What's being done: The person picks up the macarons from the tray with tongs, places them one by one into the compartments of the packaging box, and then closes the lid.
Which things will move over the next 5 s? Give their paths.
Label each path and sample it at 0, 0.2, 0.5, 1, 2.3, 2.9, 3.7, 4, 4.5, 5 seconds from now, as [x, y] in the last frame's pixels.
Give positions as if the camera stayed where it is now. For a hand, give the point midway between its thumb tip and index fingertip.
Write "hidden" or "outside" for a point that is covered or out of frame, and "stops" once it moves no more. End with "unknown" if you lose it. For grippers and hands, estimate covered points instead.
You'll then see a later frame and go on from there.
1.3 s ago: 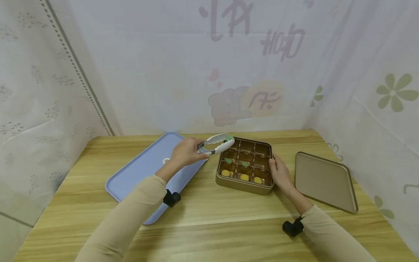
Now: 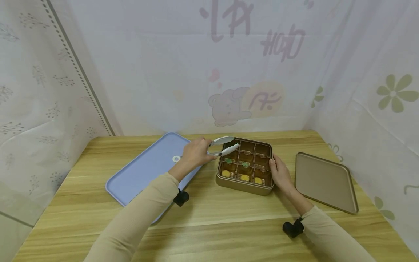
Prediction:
white-tipped metal tongs: [209, 149] [209, 149] [205, 150] [177, 154] [164, 159] [164, 159] [169, 155] [180, 154] [205, 150] [219, 152]
green macaron: [192, 149] [192, 149] [192, 149] [192, 149] [192, 149] [191, 148] [197, 142] [208, 141] [234, 139] [246, 144]
left hand: [209, 153] [208, 153] [204, 152] [178, 154] [163, 160] [164, 160] [169, 155] [181, 153] [206, 150] [220, 152]

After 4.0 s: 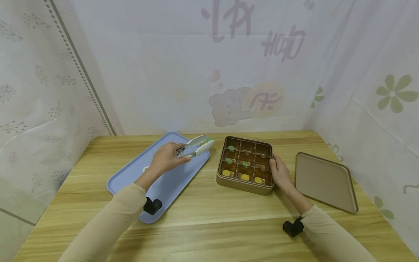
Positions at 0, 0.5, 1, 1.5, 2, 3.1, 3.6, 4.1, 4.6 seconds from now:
white-tipped metal tongs: [181, 153] [205, 150] [220, 151] [222, 153] [221, 153] [126, 159] [88, 174] [83, 181] [82, 181]
green macaron: [209, 140] [234, 139] [246, 144] [248, 146] hidden [246, 152] stops
left hand: [181, 153] [207, 150] [220, 152] [222, 154] [222, 155] [128, 154] [88, 167] [80, 174] [81, 173]

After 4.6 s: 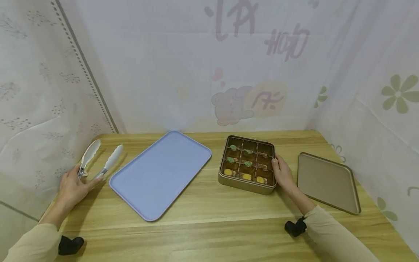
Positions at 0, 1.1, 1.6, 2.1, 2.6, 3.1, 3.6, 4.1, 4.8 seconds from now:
square gold tin lid: [328, 182] [328, 182] [328, 182] [328, 182] [328, 182] [328, 183] [331, 188] [337, 177] [319, 154]
left hand: [84, 171] [132, 151] [250, 167] [295, 183] [297, 176] [297, 176] [301, 185] [304, 179] [267, 153]
right hand: [271, 156] [283, 157] [337, 174] [360, 191] [353, 194] [354, 197] [358, 200] [361, 190] [337, 164]

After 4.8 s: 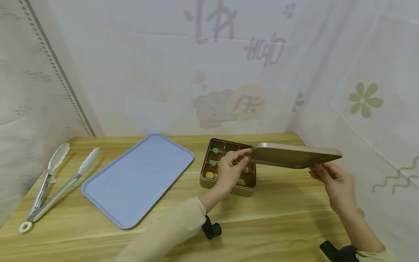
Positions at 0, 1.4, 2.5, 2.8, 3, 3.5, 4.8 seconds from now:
square gold tin lid: [295, 155] [233, 157] [230, 159] stops
left hand: [246, 155] [204, 149] stops
right hand: [311, 165] [253, 158] [248, 161] stops

